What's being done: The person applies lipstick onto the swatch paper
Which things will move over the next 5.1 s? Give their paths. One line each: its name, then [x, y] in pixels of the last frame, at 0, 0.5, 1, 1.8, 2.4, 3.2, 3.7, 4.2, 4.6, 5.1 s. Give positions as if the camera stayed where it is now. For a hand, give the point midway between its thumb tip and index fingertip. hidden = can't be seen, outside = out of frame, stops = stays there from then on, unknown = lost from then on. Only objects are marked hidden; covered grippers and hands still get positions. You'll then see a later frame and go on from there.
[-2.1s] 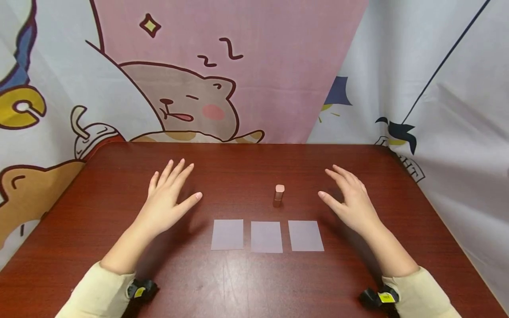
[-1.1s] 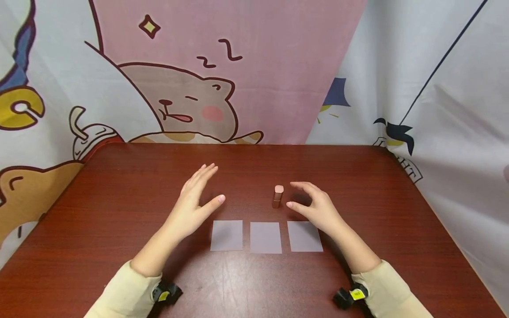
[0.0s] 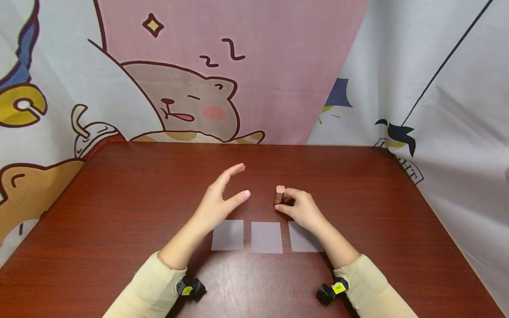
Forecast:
rose-gold lipstick tube: [278, 202] [279, 200] [279, 196] [282, 198] [283, 200] [281, 196] [283, 186] stops
rose-gold lipstick cap: [280, 193] [281, 190] [278, 183] [275, 187] [273, 190] [268, 186] [225, 157] [210, 155] [198, 155] [194, 161]
left hand: [253, 179] [262, 178] [261, 177] [277, 182] [281, 191] [274, 187] [225, 157] [212, 153] [204, 154] [202, 160]
right hand: [283, 206] [284, 203] [284, 197] [284, 200] [285, 203] [283, 199] [291, 192] stops

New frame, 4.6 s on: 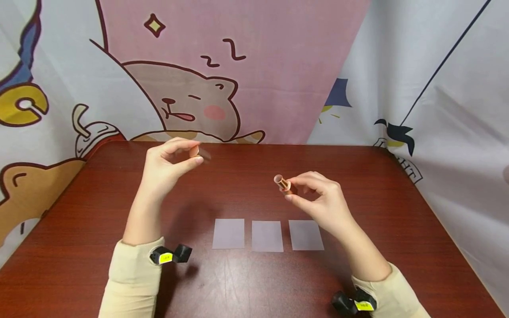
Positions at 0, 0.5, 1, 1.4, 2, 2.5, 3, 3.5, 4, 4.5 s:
rose-gold lipstick cap: [200, 154] [195, 161] [197, 165] [200, 170] [202, 176] [204, 180] [205, 184] stops
left hand: [205, 153] [203, 159] [206, 166] [207, 168] [210, 175] [211, 179] [213, 183] [213, 184] [214, 179] [217, 164]

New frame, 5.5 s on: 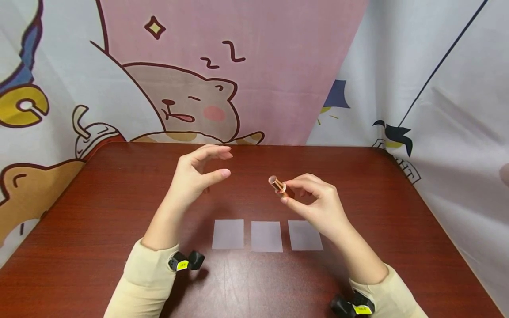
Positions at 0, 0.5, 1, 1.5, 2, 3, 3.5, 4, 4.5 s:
rose-gold lipstick tube: [281, 188] [278, 190] [277, 191] [276, 193] [275, 193] stops
left hand: [235, 161] [260, 177] [273, 186] [277, 190] stops
right hand: [288, 194] [286, 196] [284, 198] [282, 199] stops

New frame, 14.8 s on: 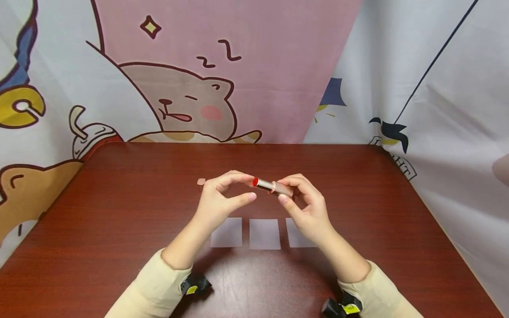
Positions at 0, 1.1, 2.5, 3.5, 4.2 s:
rose-gold lipstick tube: [273, 187] [269, 192] [254, 208] [242, 215] [240, 216]
left hand: [260, 188] [233, 214] [227, 232] stops
right hand: [284, 190] [281, 194] [265, 210] [250, 215] [245, 216]

